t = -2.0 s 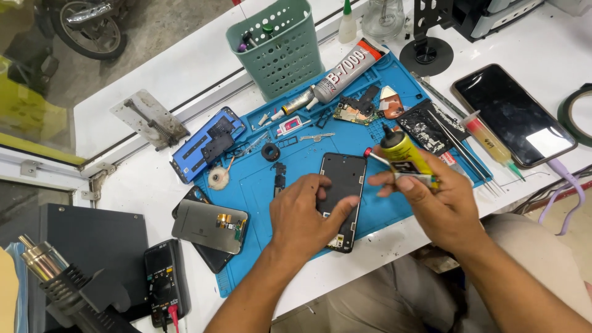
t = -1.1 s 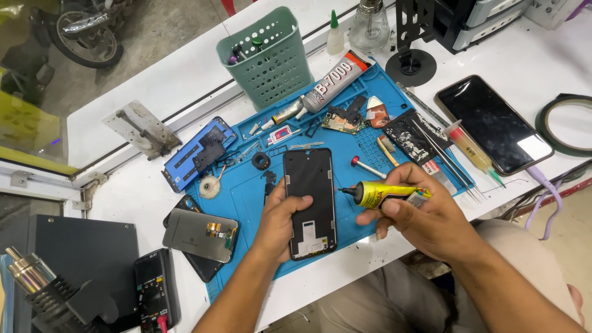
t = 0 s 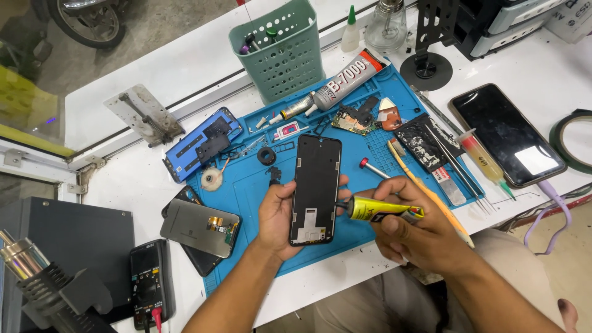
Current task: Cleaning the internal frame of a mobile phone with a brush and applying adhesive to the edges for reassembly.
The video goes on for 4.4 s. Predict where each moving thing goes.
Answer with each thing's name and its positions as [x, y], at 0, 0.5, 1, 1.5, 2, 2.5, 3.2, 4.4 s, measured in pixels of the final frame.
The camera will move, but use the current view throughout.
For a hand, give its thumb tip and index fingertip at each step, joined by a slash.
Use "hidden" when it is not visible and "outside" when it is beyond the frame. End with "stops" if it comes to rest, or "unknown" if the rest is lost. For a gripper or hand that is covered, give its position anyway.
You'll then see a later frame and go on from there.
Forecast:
black phone frame: [315, 190] [316, 191] [316, 190] [317, 191] [325, 208] [325, 207] [330, 210] [330, 210]
yellow adhesive tube: [380, 210] [407, 191] [391, 192] [394, 185] [402, 181] [406, 173] [365, 193] [350, 191]
left hand: [293, 183]/[331, 166] [294, 184]/[333, 166] [295, 183]/[333, 165] [294, 182]/[334, 167] [324, 201]/[330, 183] [318, 200]/[307, 180] [366, 236]/[356, 193] [349, 209]/[349, 206]
right hand: [386, 222]/[377, 204] [420, 211]/[442, 209] [409, 212]/[415, 194] [412, 203]/[387, 164] [413, 195]/[394, 164] [440, 174]/[403, 154] [375, 210]/[361, 197] [362, 210]/[353, 193]

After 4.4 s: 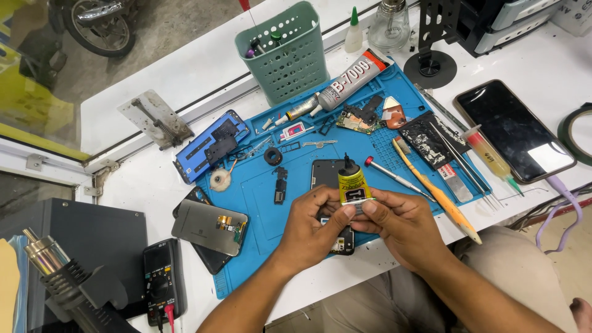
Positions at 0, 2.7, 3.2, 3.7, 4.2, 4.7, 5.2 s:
yellow adhesive tube: [353, 187] [333, 180] [334, 181] [316, 167] [322, 176] [324, 181] [332, 185]
left hand: [352, 204]/[352, 200] [337, 190]/[343, 194] [340, 193]/[344, 193] [325, 183]/[328, 177] [330, 192]/[335, 183] [331, 195]/[334, 177] [332, 203]/[333, 184]

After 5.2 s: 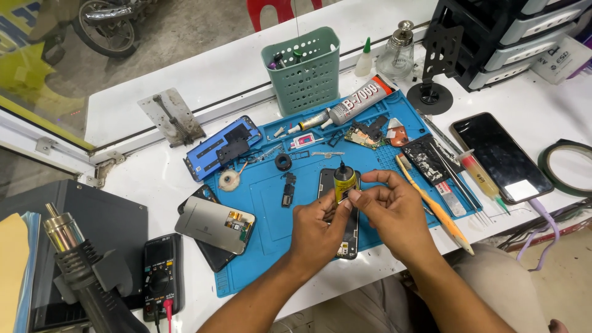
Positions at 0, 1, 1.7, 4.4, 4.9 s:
left hand: [346, 202]/[347, 185] [362, 210]/[361, 186] [346, 195]/[350, 191] [346, 191]/[348, 192] [341, 193]/[342, 182]
right hand: [353, 193]/[362, 181] [360, 193]/[360, 195] [356, 202]/[356, 186] unknown

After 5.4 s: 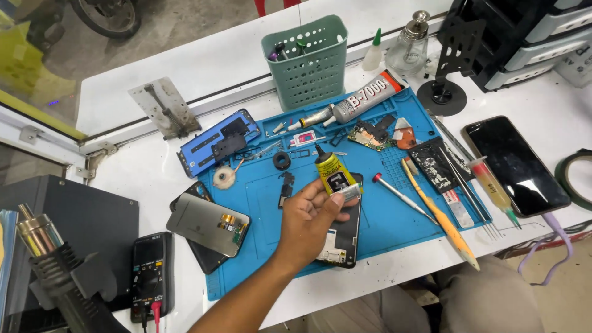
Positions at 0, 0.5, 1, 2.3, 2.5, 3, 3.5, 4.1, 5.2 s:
yellow adhesive tube: [334, 176] [335, 177] [339, 181] [344, 186] [344, 186] [343, 186] [343, 186] [347, 187] [349, 191]
left hand: [341, 195]/[339, 174] [342, 202]/[339, 177] [343, 206]/[342, 179] [345, 210]/[348, 183] [346, 209]/[348, 183] [347, 209]/[347, 182] [351, 213]/[346, 181] stops

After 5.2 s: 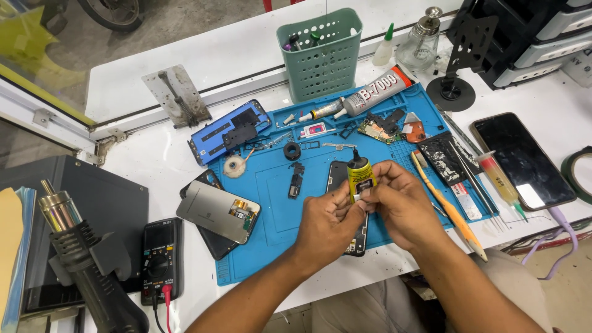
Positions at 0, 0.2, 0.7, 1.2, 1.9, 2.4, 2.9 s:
yellow adhesive tube: [362, 179] [361, 178] [362, 179] [368, 185] [366, 185] [369, 189] [372, 192]
left hand: [367, 201]/[361, 171] [368, 202]/[364, 169] [368, 205]/[366, 172] [372, 211]/[370, 179] [375, 211]/[365, 170] [382, 222]/[368, 178] [382, 226]/[374, 185]
right hand: [363, 193]/[368, 177] [366, 192]/[372, 179] [362, 192]/[368, 181] [367, 182]/[375, 190] [373, 180]/[366, 176] [376, 200]/[367, 178] [383, 204]/[371, 181]

